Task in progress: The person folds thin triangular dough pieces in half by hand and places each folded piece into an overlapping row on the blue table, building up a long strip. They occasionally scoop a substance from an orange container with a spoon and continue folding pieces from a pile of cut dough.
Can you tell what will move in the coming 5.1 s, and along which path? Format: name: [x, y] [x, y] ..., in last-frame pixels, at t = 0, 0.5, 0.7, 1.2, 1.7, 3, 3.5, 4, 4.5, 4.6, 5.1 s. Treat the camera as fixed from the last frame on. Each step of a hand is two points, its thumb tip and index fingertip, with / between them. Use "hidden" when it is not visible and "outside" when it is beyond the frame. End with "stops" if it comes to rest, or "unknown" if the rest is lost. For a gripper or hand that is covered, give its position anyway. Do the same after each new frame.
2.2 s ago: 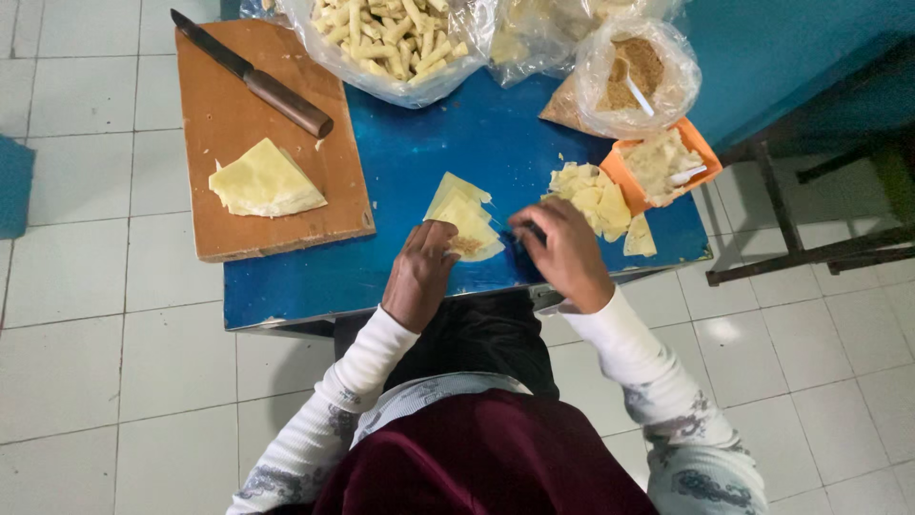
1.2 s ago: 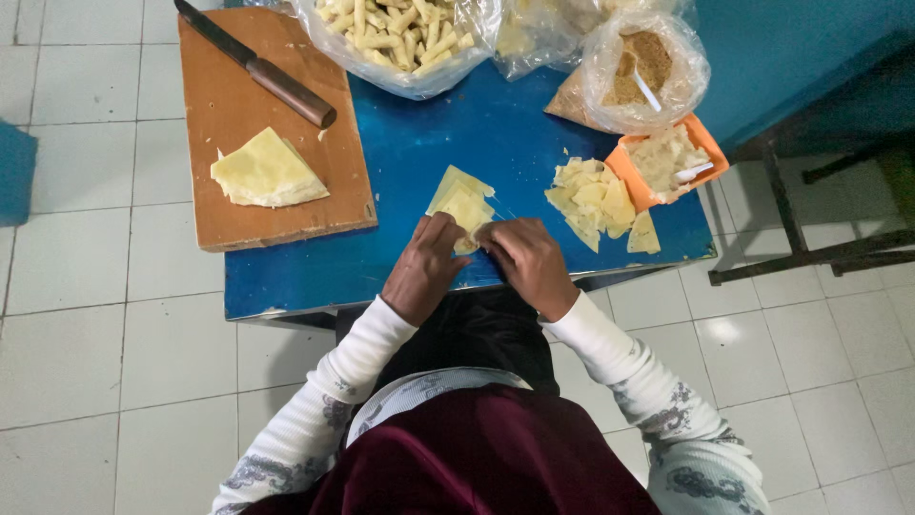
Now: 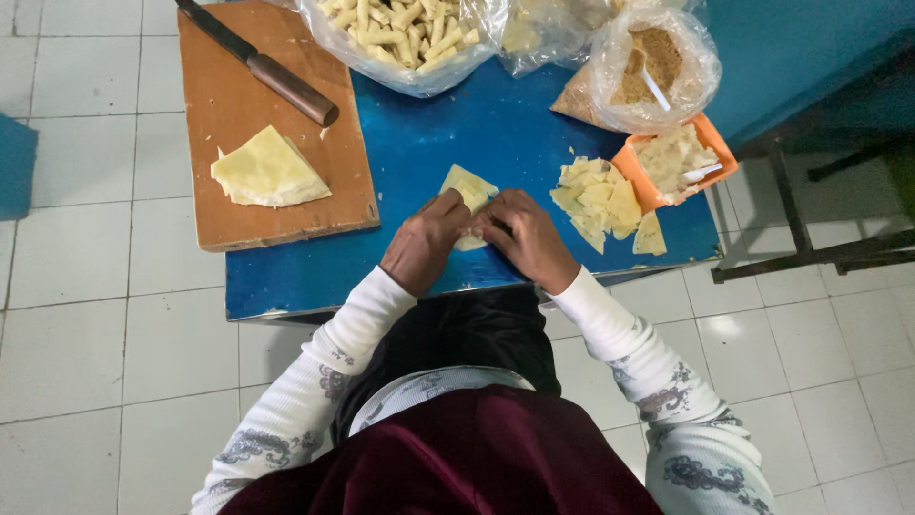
white plastic spoon: [653, 87] [653, 87] [653, 87] [653, 87] [653, 87] [653, 87] [661, 61] [647, 97] [642, 100] [598, 129] [490, 220]
thin triangular dough wrapper: [470, 216] [470, 219] [469, 216] [464, 211] [462, 195] hidden hidden hidden hidden hidden hidden
left hand: [462, 229]/[460, 227] [459, 238]/[461, 223] [463, 230]/[457, 222] [461, 256]/[460, 229] [464, 261]/[466, 232] [452, 260]/[468, 229] [446, 263]/[468, 231] [449, 240]/[432, 219] [450, 233]/[436, 225] [449, 239]/[433, 223] [438, 240]/[429, 231]
right hand: [479, 231]/[481, 223] [472, 232]/[480, 219] [474, 229]/[476, 215] [488, 230]/[471, 197] [468, 208]/[456, 185] [644, 9]/[634, 3] [679, 62]/[685, 63] [657, 92]/[656, 92] [662, 109]/[659, 107] [624, 140]/[618, 134] [513, 218]/[517, 216]

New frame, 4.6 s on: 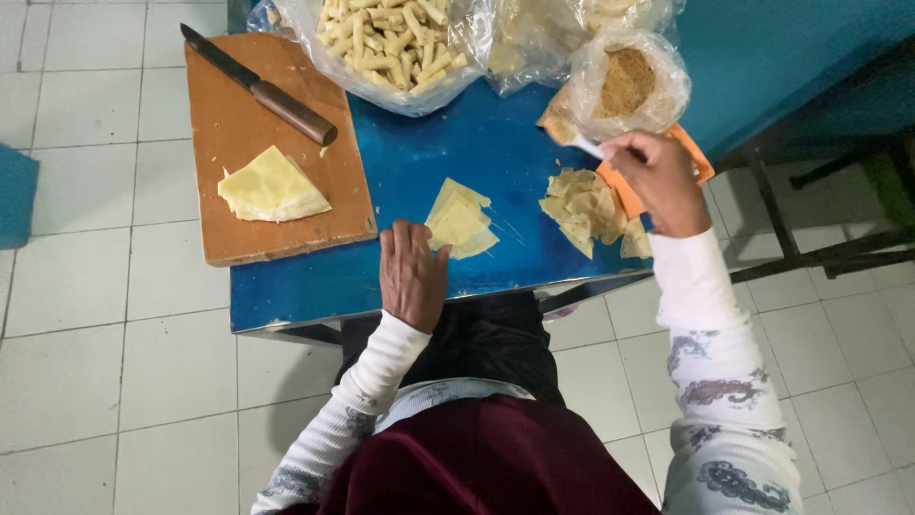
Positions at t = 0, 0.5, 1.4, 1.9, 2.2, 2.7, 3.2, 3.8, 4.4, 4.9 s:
white plastic spoon: [583, 143] [484, 232] [595, 126] [606, 102] stops
left hand: [445, 253]/[429, 238] [435, 254]/[425, 246] [441, 234]/[437, 240] [460, 265]/[453, 235] [464, 267]/[462, 232] [464, 267]/[462, 236] [455, 240]/[452, 240] [459, 244]/[454, 237] [454, 227]/[450, 228] [455, 231]/[448, 227]
right hand: [609, 153]/[603, 148] [507, 231]/[510, 228] [620, 146]/[618, 147] [507, 231]/[506, 220] [496, 240]/[500, 234] [488, 254]/[476, 237] [474, 230]/[479, 226] [467, 245]/[470, 231] [465, 240]/[469, 227] [474, 236]/[470, 222]

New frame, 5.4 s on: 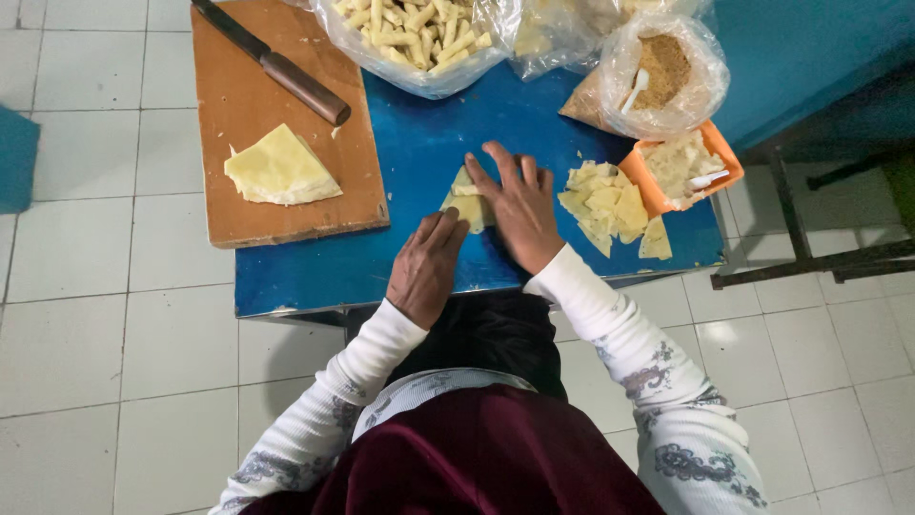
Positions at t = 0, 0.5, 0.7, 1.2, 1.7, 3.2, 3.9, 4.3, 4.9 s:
white plastic spoon: [636, 90] [636, 90] [636, 90] [636, 90] [657, 87] [673, 98] [493, 205] stops
thin triangular dough wrapper: [466, 190] [468, 184] [475, 138] hidden hidden hidden hidden hidden hidden
left hand: [450, 250]/[463, 222] [453, 250]/[466, 224] [452, 248]/[465, 221] [456, 245]/[463, 226] [455, 242]/[460, 224] [454, 228]/[439, 220] [448, 227]/[437, 200] [445, 220]/[440, 196] [446, 216]/[437, 189]
right hand: [497, 195]/[467, 162] [474, 191]/[464, 154] [483, 135]/[483, 88] [620, 101]/[619, 68] [663, 103]/[662, 88] [708, 121]/[699, 107] [527, 206]/[521, 198] [532, 198]/[524, 191] [530, 198]/[526, 192]

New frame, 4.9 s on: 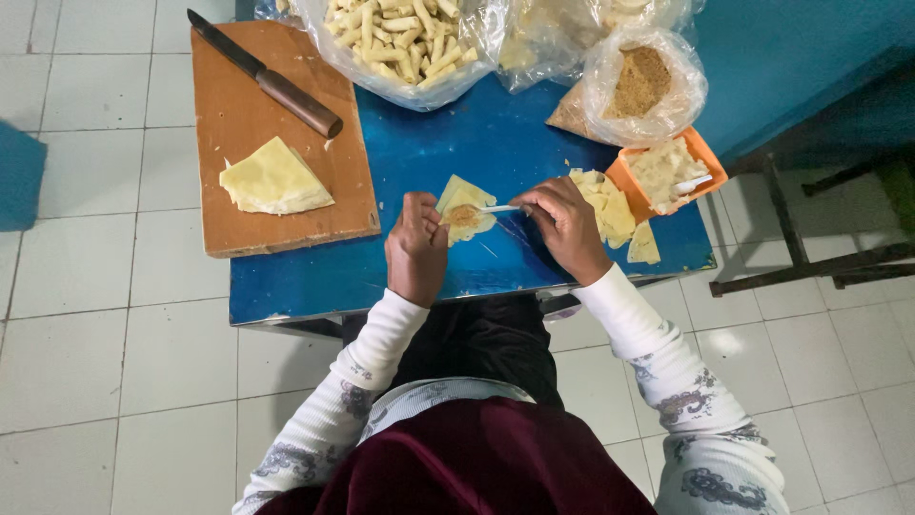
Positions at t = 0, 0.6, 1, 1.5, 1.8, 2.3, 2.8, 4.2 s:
white plastic spoon: [489, 210] [494, 209] [628, 109] [635, 98] stops
left hand: [441, 226]/[431, 200] [444, 223]/[433, 198] [460, 229]/[446, 198] [459, 246]/[452, 213] [460, 246]/[457, 217] [461, 228]/[454, 218] [466, 232]/[458, 224] [452, 225]/[450, 220]
right hand: [523, 207]/[518, 201] [528, 207]/[522, 200] [663, 134]/[656, 122] [499, 225]/[500, 210] [491, 217]/[495, 208] [480, 220]/[481, 214] [474, 217]/[477, 208] [464, 225]/[465, 215]

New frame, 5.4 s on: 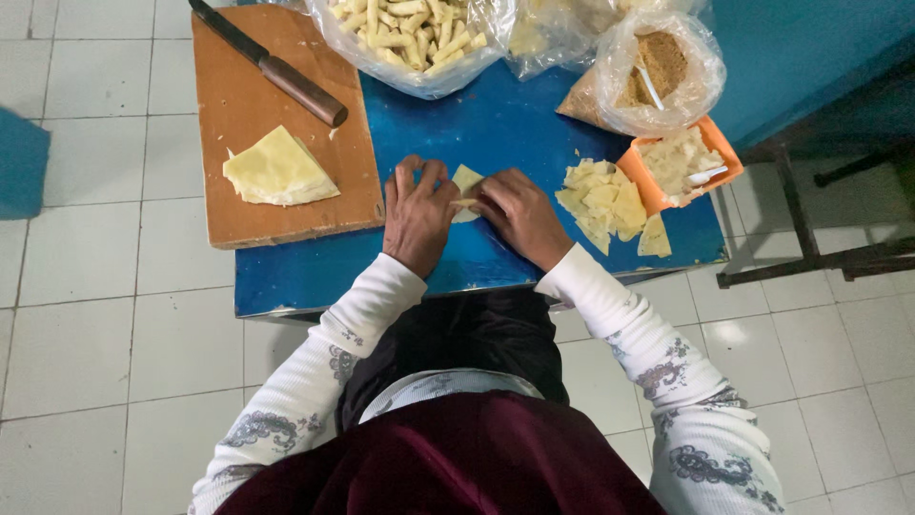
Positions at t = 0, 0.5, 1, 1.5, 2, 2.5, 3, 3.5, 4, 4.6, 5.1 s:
white plastic spoon: [649, 86] [649, 86] [649, 86] [649, 86] [649, 86] [643, 82] [639, 79] [659, 78] [656, 94] [509, 208] [488, 226]
thin triangular dough wrapper: [463, 203] [464, 196] [466, 174] [478, 165] [487, 188] hidden hidden hidden hidden hidden hidden
thin triangular dough wrapper: [465, 216] [465, 216] [465, 216] [465, 216] [465, 216] [465, 216] [489, 214] [467, 220] stops
left hand: [460, 208]/[454, 194] [458, 200]/[450, 189] [455, 216]/[439, 202] [455, 216]/[439, 202] [456, 211]/[442, 181] [458, 198]/[450, 193] [469, 200]/[458, 198] [437, 225]/[432, 217] [434, 232]/[428, 216] [436, 236]/[425, 215] [443, 228]/[432, 208]
right hand: [473, 207]/[476, 194] [491, 212]/[474, 184] [491, 184]/[463, 144] [489, 169]/[481, 156] [507, 185]/[496, 181] [576, 10]/outside [647, 76]/[657, 77] [680, 81]/[674, 82] [672, 94]/[676, 93] [537, 214]/[537, 209] [520, 233]/[512, 224]

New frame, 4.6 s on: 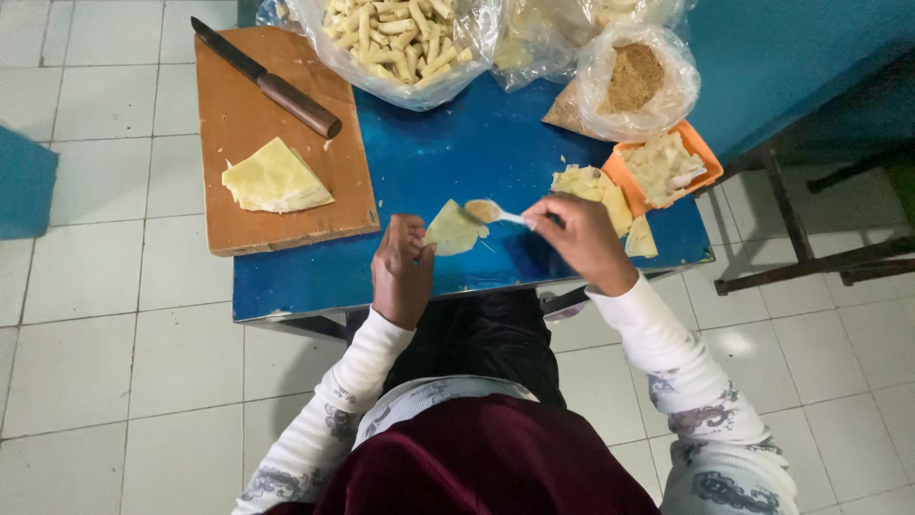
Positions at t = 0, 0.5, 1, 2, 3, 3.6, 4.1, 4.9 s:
white plastic spoon: [502, 216] [480, 232] [534, 185] [639, 87] stops
left hand: [432, 245]/[420, 225] [438, 237]/[427, 217] [449, 244]/[436, 219] [454, 258]/[449, 228] [453, 261]/[451, 230] [467, 259]/[460, 227] [462, 262]/[453, 221] [448, 224]/[444, 228]
right hand: [529, 221]/[529, 217] [513, 240]/[505, 231] [563, 200]/[564, 194] [484, 229]/[488, 221] [485, 243]/[470, 222] [485, 233]/[477, 214] [475, 237]/[469, 222] [461, 222]/[464, 214]

